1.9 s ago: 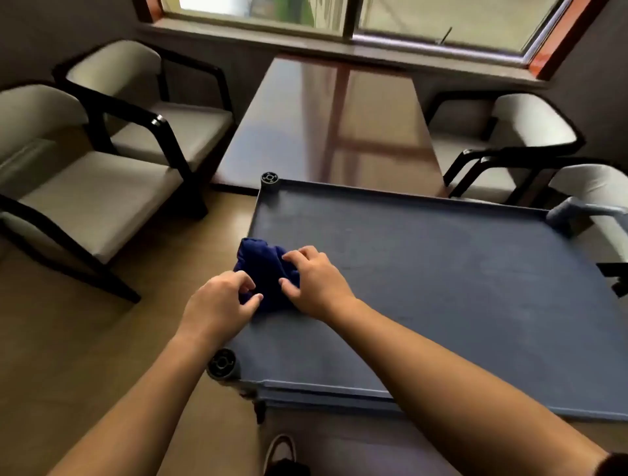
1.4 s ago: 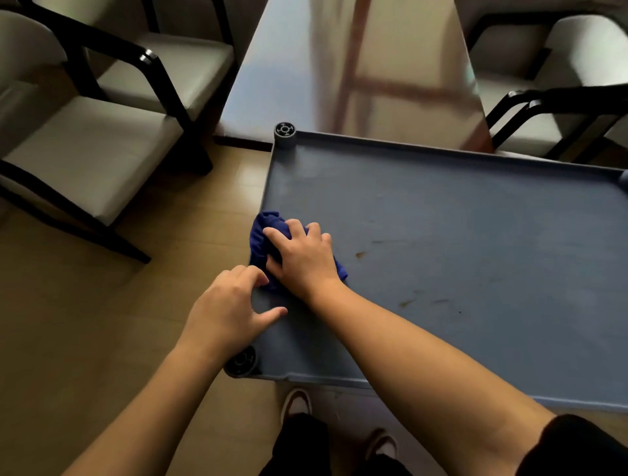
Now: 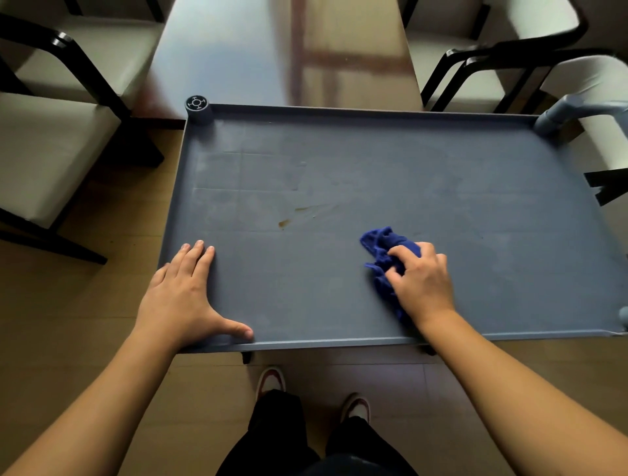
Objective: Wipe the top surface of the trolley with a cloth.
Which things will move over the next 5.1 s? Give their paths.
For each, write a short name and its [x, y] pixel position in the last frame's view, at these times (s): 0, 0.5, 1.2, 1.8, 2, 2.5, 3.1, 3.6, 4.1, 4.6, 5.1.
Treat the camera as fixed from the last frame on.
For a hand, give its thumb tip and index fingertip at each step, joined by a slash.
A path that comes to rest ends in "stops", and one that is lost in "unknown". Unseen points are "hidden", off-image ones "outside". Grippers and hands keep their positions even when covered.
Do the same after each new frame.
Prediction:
blue cloth: [391, 267] [484, 279] [248, 210] [266, 210] [327, 204] [464, 231] [295, 179] [224, 176] [295, 164] [440, 191] [291, 169]
left hand: [258, 330]/[210, 241] [256, 326]/[208, 241] [254, 279]/[206, 203] [256, 277]/[207, 203] [257, 276]/[206, 202] [257, 278]/[208, 204] [256, 277]/[204, 202] [258, 276]/[206, 200] [258, 274]/[207, 198] [259, 275]/[209, 200] [253, 282]/[209, 220]
right hand: [400, 271]/[398, 258] [488, 279]/[492, 260] [250, 215]/[250, 198] [280, 218]/[283, 212] [338, 214]/[341, 206] [466, 231]/[474, 220] [293, 179]/[294, 163] [228, 177]/[233, 173] [301, 168]/[305, 162] [441, 189]/[447, 181] [292, 163]/[290, 149]

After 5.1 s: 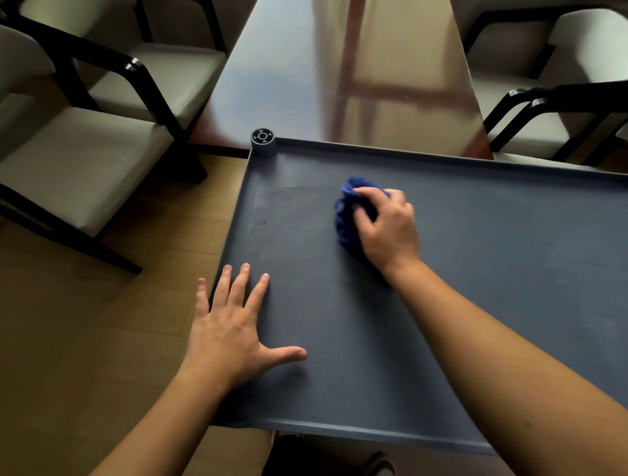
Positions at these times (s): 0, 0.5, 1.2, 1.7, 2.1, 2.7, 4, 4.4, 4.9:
blue cloth: [355, 214] [244, 212] [300, 356] [378, 252] [296, 208] [257, 345] [312, 416] [453, 449] [303, 364]
left hand: [306, 347]/[261, 263] [299, 361]/[226, 262] [288, 356]/[239, 273] [286, 347]/[230, 269] [279, 347]/[220, 261] [272, 339]/[238, 272] [262, 359]/[255, 332] [264, 362]/[250, 335] [261, 360]/[252, 336]
right hand: [358, 208]/[357, 192] [240, 227]/[238, 217] [314, 384]/[303, 372] [378, 241]/[374, 228] [292, 211]/[282, 209] [276, 376]/[264, 366] [327, 432]/[310, 423] [462, 464]/[455, 454] [315, 373]/[301, 358]

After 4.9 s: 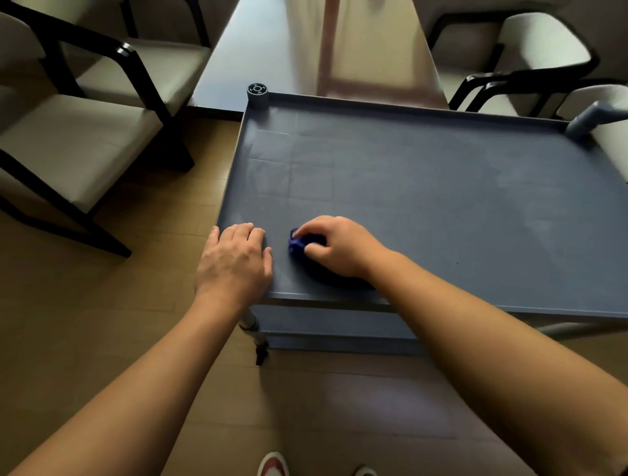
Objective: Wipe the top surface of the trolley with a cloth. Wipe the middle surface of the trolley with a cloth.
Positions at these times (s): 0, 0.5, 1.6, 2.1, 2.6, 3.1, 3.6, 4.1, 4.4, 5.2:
blue cloth: [303, 245] [477, 277] [516, 266] [416, 275] [347, 281] [289, 286] [308, 288] [416, 303] [404, 304] [322, 263]
left hand: [267, 249]/[258, 235] [271, 251]/[263, 238] [363, 296]/[316, 232] unknown
right hand: [314, 249]/[301, 244] [483, 270]/[477, 265] [514, 264]/[518, 253] unknown

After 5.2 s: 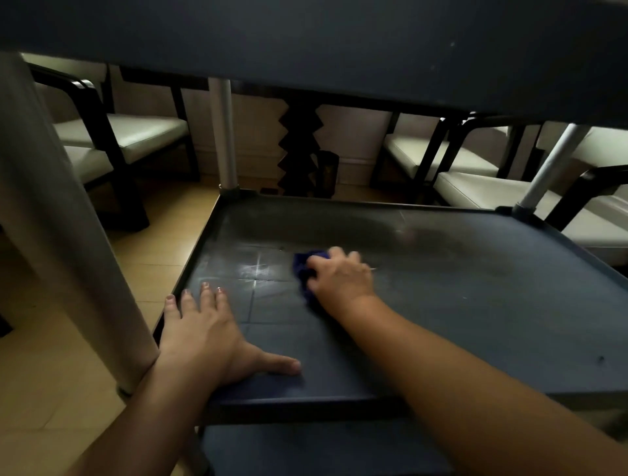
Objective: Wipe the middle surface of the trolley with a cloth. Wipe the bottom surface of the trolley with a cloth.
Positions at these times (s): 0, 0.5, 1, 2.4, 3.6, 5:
blue cloth: [310, 273] [499, 309] [341, 239] [397, 228] [432, 256] outside
left hand: [300, 360]/[217, 284] [301, 360]/[219, 283] [298, 362]/[239, 280] [303, 360]/[243, 278] [298, 359]/[238, 277] outside/[257, 412]
right hand: [321, 276]/[322, 268] [498, 293]/[498, 283] [325, 218]/[323, 207] [383, 201]/[381, 196] [422, 235]/[421, 229] [336, 437]/[330, 423]

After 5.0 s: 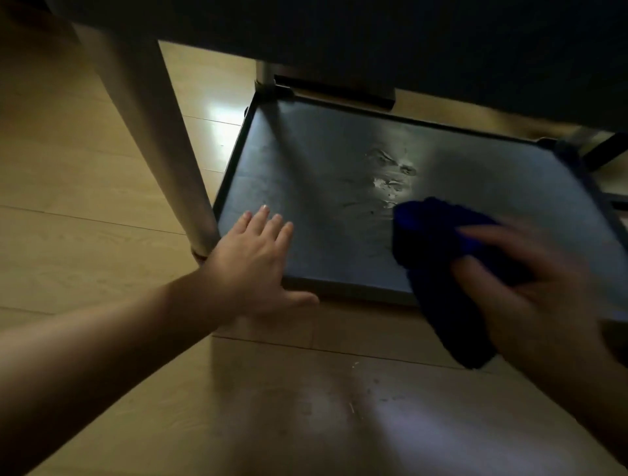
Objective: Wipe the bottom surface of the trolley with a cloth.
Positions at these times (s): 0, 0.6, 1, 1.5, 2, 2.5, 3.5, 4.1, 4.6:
blue cloth: [456, 270] [294, 211] [369, 233] [504, 265] [397, 178] [309, 192] [491, 226] [288, 155] [374, 154]
left hand: [322, 293]/[288, 210] [311, 274]/[273, 193] [318, 277]/[286, 196] [319, 268]/[284, 193] [319, 264]/[270, 187] [320, 265]/[270, 187] [319, 262]/[270, 184] [318, 265]/[285, 188] [319, 264]/[286, 185]
right hand: [418, 218]/[409, 202] [285, 228]/[283, 211] [376, 237]/[375, 224] [507, 263]/[510, 253] [391, 151]/[392, 142] [310, 189]/[307, 184] [495, 208]/[496, 194] [275, 166]/[274, 159] [377, 161]/[376, 159]

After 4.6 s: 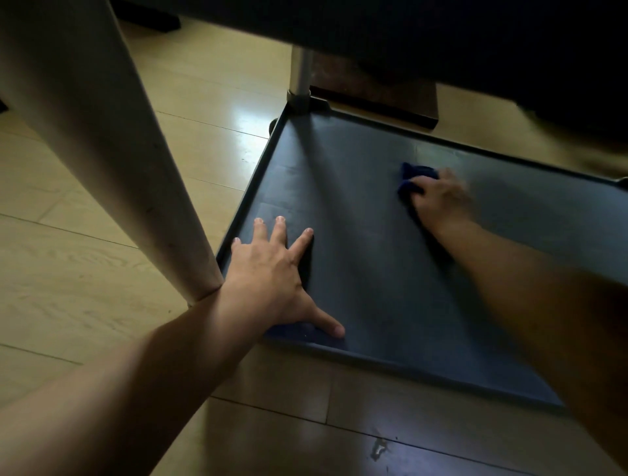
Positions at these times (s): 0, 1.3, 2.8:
blue cloth: [417, 184] [400, 283] hidden
right hand: [421, 194]/[419, 190] [399, 308]/[392, 288] unknown

